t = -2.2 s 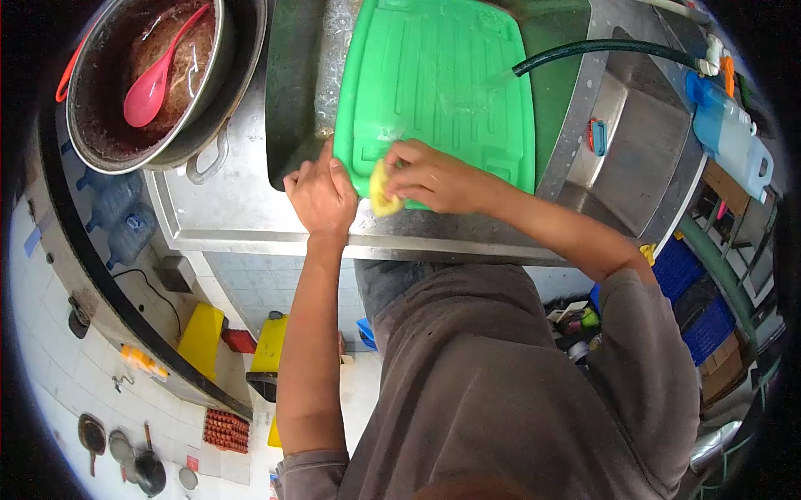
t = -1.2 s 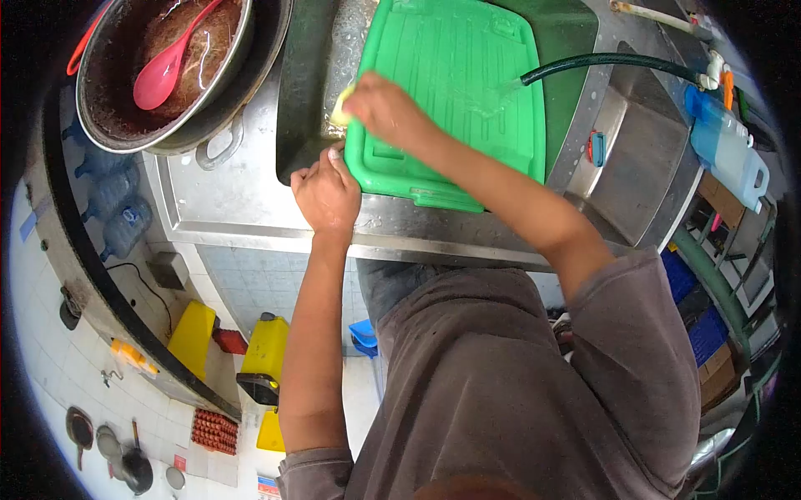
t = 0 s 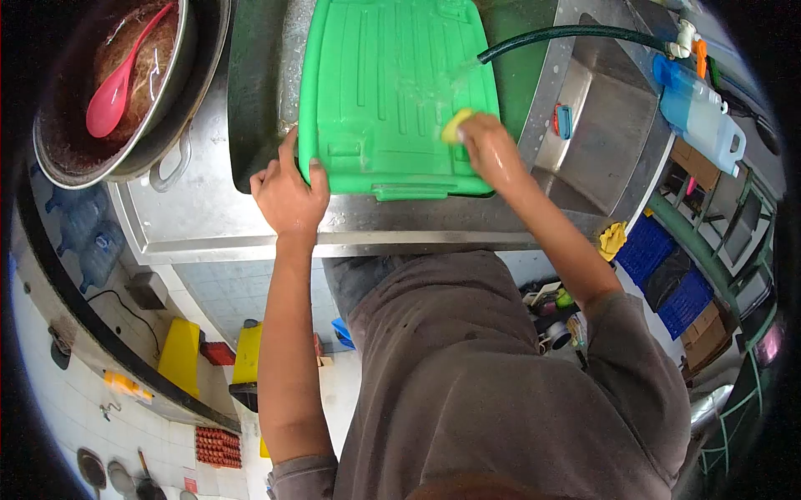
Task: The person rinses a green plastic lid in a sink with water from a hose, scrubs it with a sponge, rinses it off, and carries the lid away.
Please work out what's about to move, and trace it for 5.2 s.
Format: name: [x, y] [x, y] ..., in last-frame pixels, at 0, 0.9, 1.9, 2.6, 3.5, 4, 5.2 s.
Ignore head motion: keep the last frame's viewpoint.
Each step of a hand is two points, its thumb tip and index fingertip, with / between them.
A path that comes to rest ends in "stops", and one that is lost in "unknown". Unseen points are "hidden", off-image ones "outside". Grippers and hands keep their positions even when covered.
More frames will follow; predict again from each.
yellow sponge: [457, 126] [451, 169] [431, 172] [439, 173] [385, 168] [422, 131] outside
right hand: [454, 139]/[448, 130] [465, 203]/[451, 190] [452, 204]/[432, 194] [450, 199]/[440, 194] [404, 202]/[382, 190] [440, 175]/[410, 151] outside

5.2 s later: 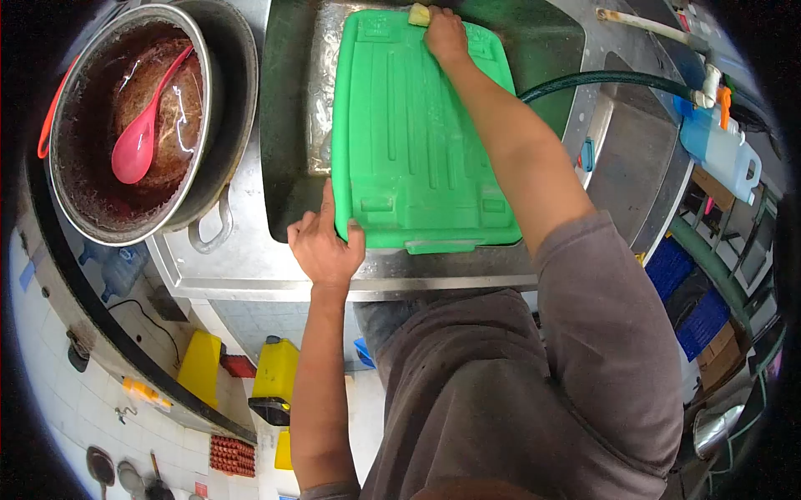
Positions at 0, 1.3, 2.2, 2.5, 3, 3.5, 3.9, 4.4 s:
green plastic lid: [422, 131] [431, 135] [424, 144] [416, 154] [422, 167] [415, 177] [407, 185] [414, 179]
yellow sponge: [421, 15] [431, 26] [458, 33] [451, 46] [436, 75] [503, 209] [506, 212] [487, 220]
right hand: [429, 19]/[435, 7] [437, 26]/[438, 23] [459, 33]/[459, 28] [459, 47]/[463, 44] [446, 91]/[449, 70] [518, 214]/[508, 203] [526, 224]/[517, 215] [492, 227]/[485, 222]

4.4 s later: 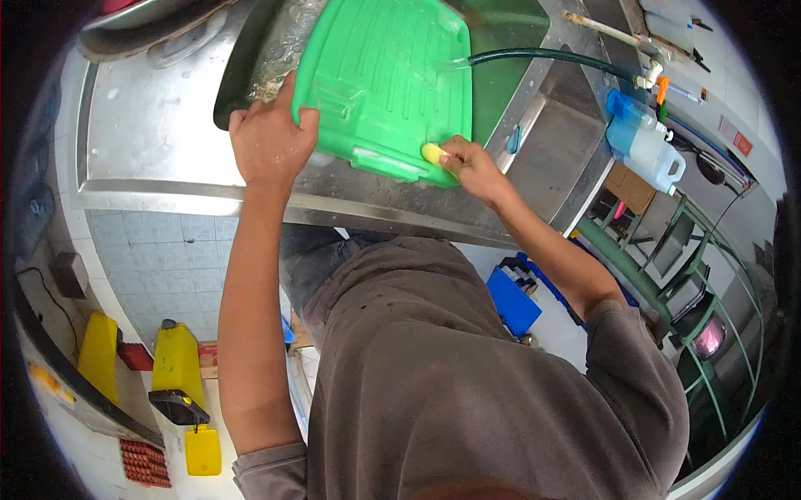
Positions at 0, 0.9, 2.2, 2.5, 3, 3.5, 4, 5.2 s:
green plastic lid: [386, 85] [396, 81] [398, 80] [396, 77] [398, 78] [391, 80] [397, 74] [419, 78]
yellow sponge: [434, 154] [451, 158] [442, 149] [441, 147] [420, 125] [392, 98] [337, 117] [537, 169]
right hand: [440, 161]/[432, 156] [466, 160]/[458, 158] [460, 155]/[445, 149] [455, 157]/[439, 144] [456, 158]/[450, 153] [410, 102]/[390, 94] [353, 117]/[346, 118] [551, 172]/[544, 164]

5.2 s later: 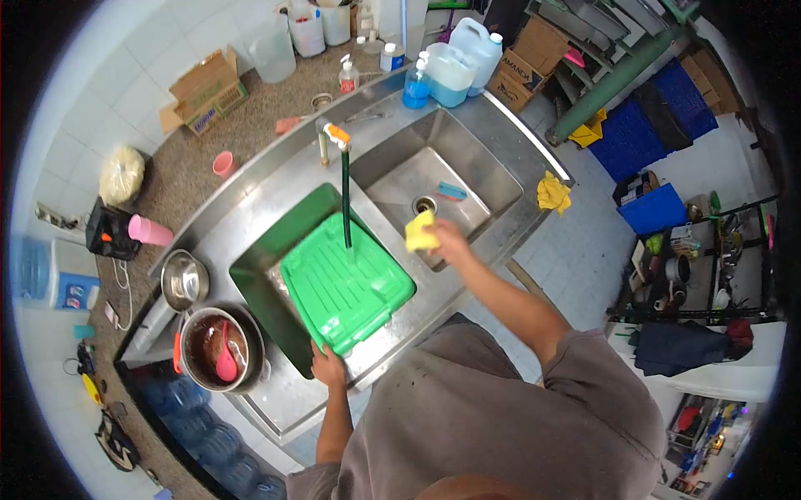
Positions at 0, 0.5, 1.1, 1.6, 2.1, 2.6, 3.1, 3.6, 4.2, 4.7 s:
green plastic lid: [345, 284] [348, 275] [334, 274] [330, 279] [334, 278] stops
yellow sponge: [421, 231] [459, 60] stops
dark green hose: [345, 200] [345, 200] [345, 200] [345, 200] [345, 200] [344, 197] [353, 196] [345, 206] [339, 214] [335, 212]
left hand: [325, 346]/[312, 340] [344, 341]/[327, 339] [352, 310]/[334, 297] [349, 308]/[332, 294] [350, 305]/[333, 292] [359, 306]/[342, 295] [392, 291]/[377, 275] [357, 313]/[355, 306] [363, 323]/[359, 319] [359, 308]/[345, 295]
right hand: [420, 225]/[422, 221] [448, 95]/[446, 91] [341, 295]/[336, 276] [342, 279]/[335, 261] [339, 257]/[325, 252] [348, 253]/[342, 246] [373, 255]/[363, 248] [364, 265]/[358, 251] [347, 268]/[342, 252] [339, 267]/[336, 251]

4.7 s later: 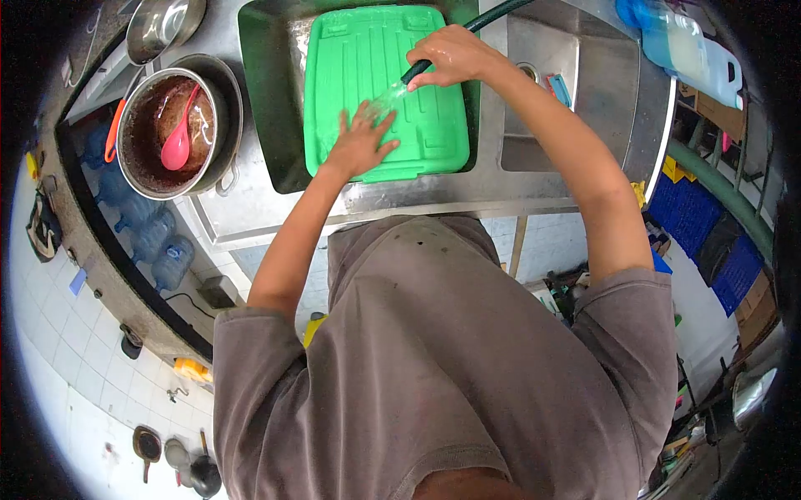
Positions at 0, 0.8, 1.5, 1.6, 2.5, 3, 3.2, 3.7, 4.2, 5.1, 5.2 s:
green plastic lid: [386, 92] [388, 90] [385, 89] [384, 91] [364, 135] [409, 184] [432, 230] [488, 246] [468, 348] [663, 265] [635, 290]
dark green hose: [472, 26] [487, 13] stops
left hand: [395, 142]/[385, 112] [407, 75]/[392, 47] [315, 100]/[303, 103] [315, 105]/[310, 115] [302, 153]/[299, 153] [315, 225]/[326, 217] [335, 277]/[345, 257] [359, 283]/[357, 250] [370, 126]/[356, 103] outside outside
right hand: [414, 88]/[423, 63] [422, 73]/[425, 53] [387, 52]/[409, 31] [389, 51]/[410, 31] [423, 94]/[438, 74] [494, 140]/[478, 133] [543, 193]/[519, 161] [594, 298]/[601, 243] [550, 340]/[562, 345] [542, 369]/[568, 366] [545, 367]/[575, 361]

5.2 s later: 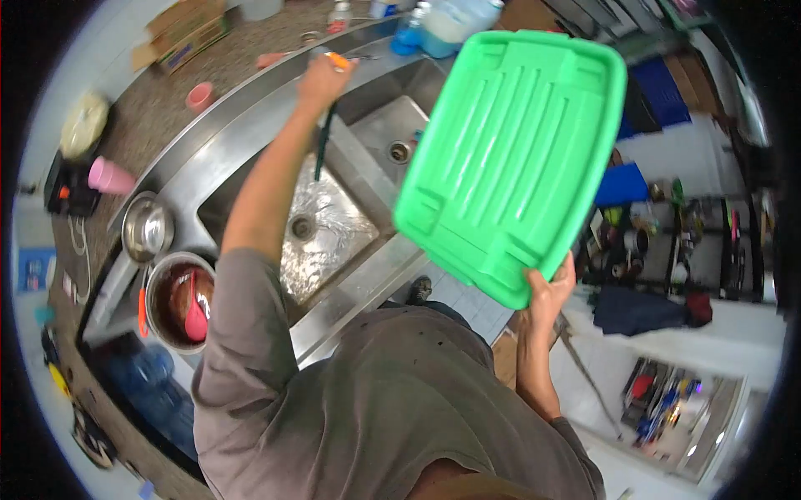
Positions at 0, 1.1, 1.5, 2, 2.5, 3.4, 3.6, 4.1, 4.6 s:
green plastic lid: [511, 160] [519, 180] [509, 189] [491, 228] [580, 254] [650, 407] [639, 411] [617, 413] [644, 400]
left hand: [352, 66]/[328, 66] [322, 65]/[315, 60] [341, 132]/[335, 123] [392, 294]/[389, 272] [526, 307]/[525, 289] [621, 405]/[613, 408] [612, 396]/[608, 392] [622, 363]/[618, 362] [652, 360]/[650, 359]
right hand: [532, 270]/[545, 243] [535, 290]/[550, 258] [500, 258]/[512, 225] [527, 288]/[529, 261] [541, 404]/[547, 396] [638, 412]/[636, 413] [629, 420]/[628, 422] [617, 420]/[615, 422] [643, 408]/[643, 410]

